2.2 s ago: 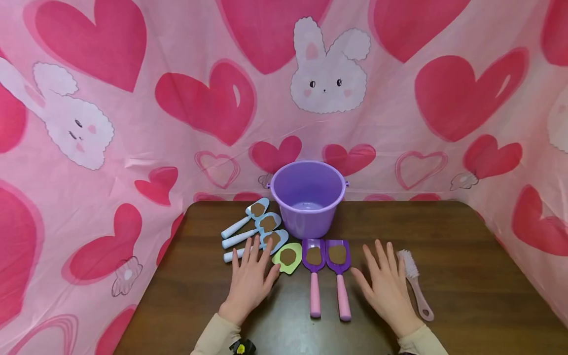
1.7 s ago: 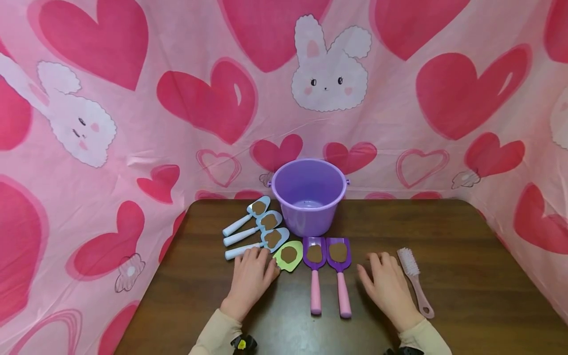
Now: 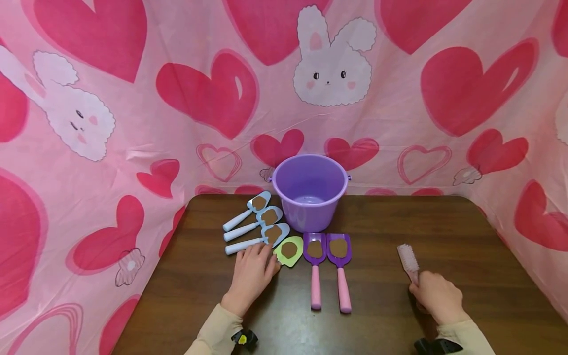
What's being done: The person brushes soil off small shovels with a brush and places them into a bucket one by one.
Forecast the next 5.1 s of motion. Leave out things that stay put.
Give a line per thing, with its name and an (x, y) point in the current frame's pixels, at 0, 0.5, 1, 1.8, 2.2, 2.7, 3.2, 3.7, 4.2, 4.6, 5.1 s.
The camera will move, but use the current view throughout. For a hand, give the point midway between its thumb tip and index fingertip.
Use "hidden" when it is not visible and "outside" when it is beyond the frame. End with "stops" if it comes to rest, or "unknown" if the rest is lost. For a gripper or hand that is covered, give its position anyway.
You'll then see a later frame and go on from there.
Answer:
pink scrub brush: (412, 270) (413, 268) (407, 264) (394, 254) (389, 256) (388, 258) (388, 259) (388, 260) (388, 261) (385, 256) (362, 256)
purple shovel with pink handle: (340, 266) (340, 266) (340, 266) (340, 266) (340, 266) (340, 264) (339, 262) (337, 260) (341, 258) (338, 262) (332, 257)
left hand: (274, 253) (274, 253) (274, 255) (287, 259) (337, 276) (355, 294) (356, 289) (348, 286) (332, 268) (324, 270) (319, 267)
right hand: (421, 293) (420, 292) (418, 280) (408, 270) (404, 272) (402, 275) (402, 276) (402, 277) (402, 278) (398, 274) (376, 272)

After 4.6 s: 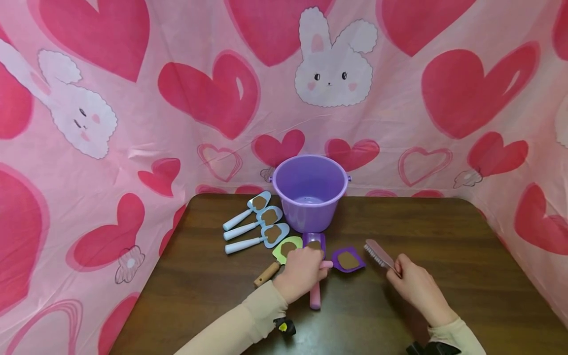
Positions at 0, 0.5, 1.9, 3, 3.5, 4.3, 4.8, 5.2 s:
pink scrub brush: (384, 257) (361, 257) (355, 257) (357, 252) (354, 255) (353, 255) (358, 252) (352, 255)
right hand: (397, 275) (375, 272) (364, 272) (366, 267) (365, 271) (363, 272) (367, 268) (363, 271)

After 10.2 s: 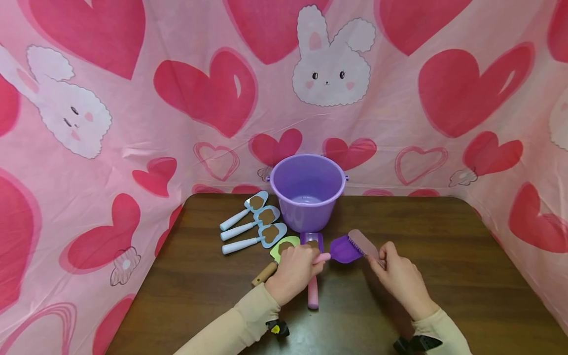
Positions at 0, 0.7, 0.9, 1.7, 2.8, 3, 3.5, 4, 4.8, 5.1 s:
pink scrub brush: (367, 248) (375, 247) (373, 251) (352, 262) (359, 260) (357, 261) (368, 257) (357, 260) (358, 259) (367, 255)
right hand: (379, 261) (387, 264) (382, 269) (356, 278) (361, 272) (359, 273) (368, 269) (361, 273) (360, 271) (367, 268)

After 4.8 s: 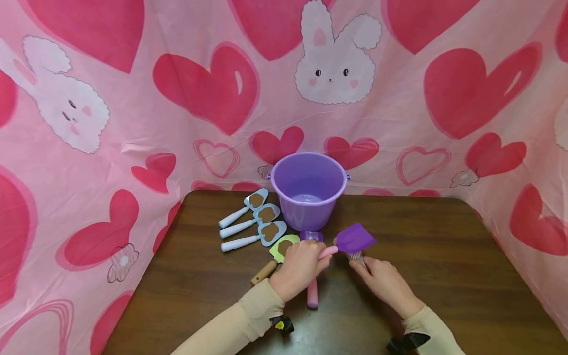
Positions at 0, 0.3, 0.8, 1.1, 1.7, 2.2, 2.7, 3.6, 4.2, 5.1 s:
pink scrub brush: (359, 259) (368, 256) (366, 258) (366, 257) (362, 259) (374, 253) (371, 254) (360, 263) (356, 267) (355, 272)
purple shovel with pink handle: (341, 247) (340, 247) (341, 248) (343, 247) (342, 247) (340, 247) (338, 247) (319, 203) (302, 192) hidden
left hand: (327, 261) (326, 262) (327, 262) (328, 261) (327, 262) (325, 261) (323, 261) (300, 216) (293, 198) (296, 191)
right hand: (361, 271) (368, 268) (367, 270) (368, 268) (364, 271) (373, 266) (370, 265) (375, 275) (372, 280) (370, 285)

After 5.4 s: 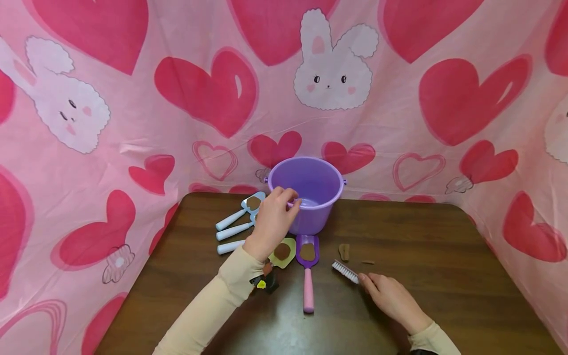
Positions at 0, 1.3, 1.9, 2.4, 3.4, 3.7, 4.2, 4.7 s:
pink scrub brush: (351, 274) (349, 274) (347, 274) (348, 274) (338, 260) (337, 260) (343, 255) (338, 256)
purple shovel with pink handle: (308, 268) (308, 268) (308, 270) (308, 268) (314, 259) (315, 255) (311, 255) (310, 251)
left hand: (299, 202) (313, 290) (304, 291) (296, 281) (303, 272) stops
right hand: (364, 286) (362, 287) (360, 286) (362, 286) (352, 276) (349, 275) (355, 272) (350, 272)

